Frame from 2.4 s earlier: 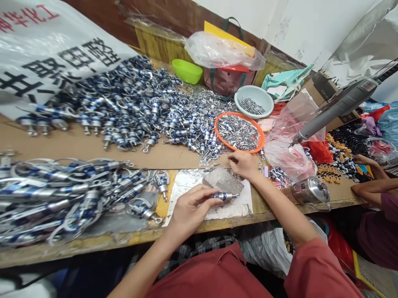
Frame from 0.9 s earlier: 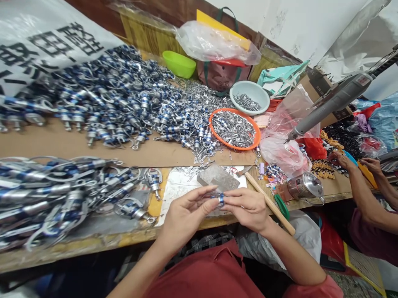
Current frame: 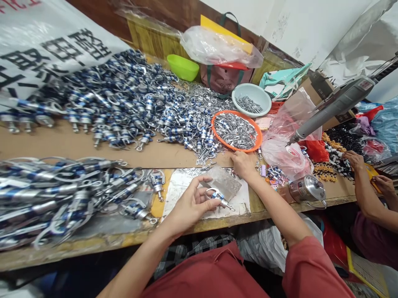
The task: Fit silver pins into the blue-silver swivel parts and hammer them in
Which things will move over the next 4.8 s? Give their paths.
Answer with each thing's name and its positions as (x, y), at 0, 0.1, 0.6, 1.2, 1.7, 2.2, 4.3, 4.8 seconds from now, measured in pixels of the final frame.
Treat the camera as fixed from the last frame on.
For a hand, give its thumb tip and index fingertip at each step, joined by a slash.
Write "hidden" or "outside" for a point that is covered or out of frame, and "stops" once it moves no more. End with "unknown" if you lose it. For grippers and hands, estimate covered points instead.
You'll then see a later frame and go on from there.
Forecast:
wooden-handled hammer: (270, 202) (270, 202) (270, 202) (270, 202) (264, 196) (257, 196) (271, 202) (271, 202)
right hand: (236, 160)/(233, 161) (235, 159)/(230, 159) (231, 184)/(223, 185) (225, 194)/(218, 187) (250, 183)/(248, 177) (259, 202)/(253, 187) (194, 159)/(183, 161) (158, 159)/(162, 162)

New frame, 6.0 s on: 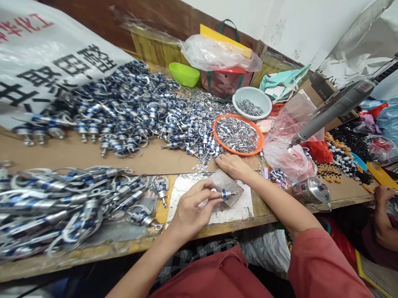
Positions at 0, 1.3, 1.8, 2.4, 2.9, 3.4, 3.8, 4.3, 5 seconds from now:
blue-silver swivel part: (224, 195) (224, 204) (223, 205) (223, 207) (222, 211) (220, 205) stops
left hand: (219, 196)/(222, 197) (222, 207)/(224, 205) (223, 207)/(225, 204) (220, 203)/(219, 206) (222, 206)/(221, 204) (221, 201)/(209, 177) stops
right hand: (223, 163)/(219, 165) (230, 206)/(223, 205) (229, 203)/(224, 206) (232, 219)/(221, 222) (227, 216)/(221, 211) (231, 168)/(223, 170) (233, 168)/(229, 170) (227, 199)/(214, 200) (261, 197)/(259, 189)

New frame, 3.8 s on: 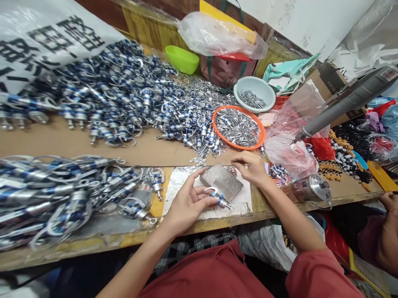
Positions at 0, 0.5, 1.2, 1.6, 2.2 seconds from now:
wooden-handled hammer: (274, 204) (274, 204) (270, 198) (262, 208) (261, 199)
right hand: (233, 163)/(229, 164) (225, 195)/(212, 195) (260, 193)/(259, 185) (259, 210)/(241, 195) (255, 200)/(250, 183)

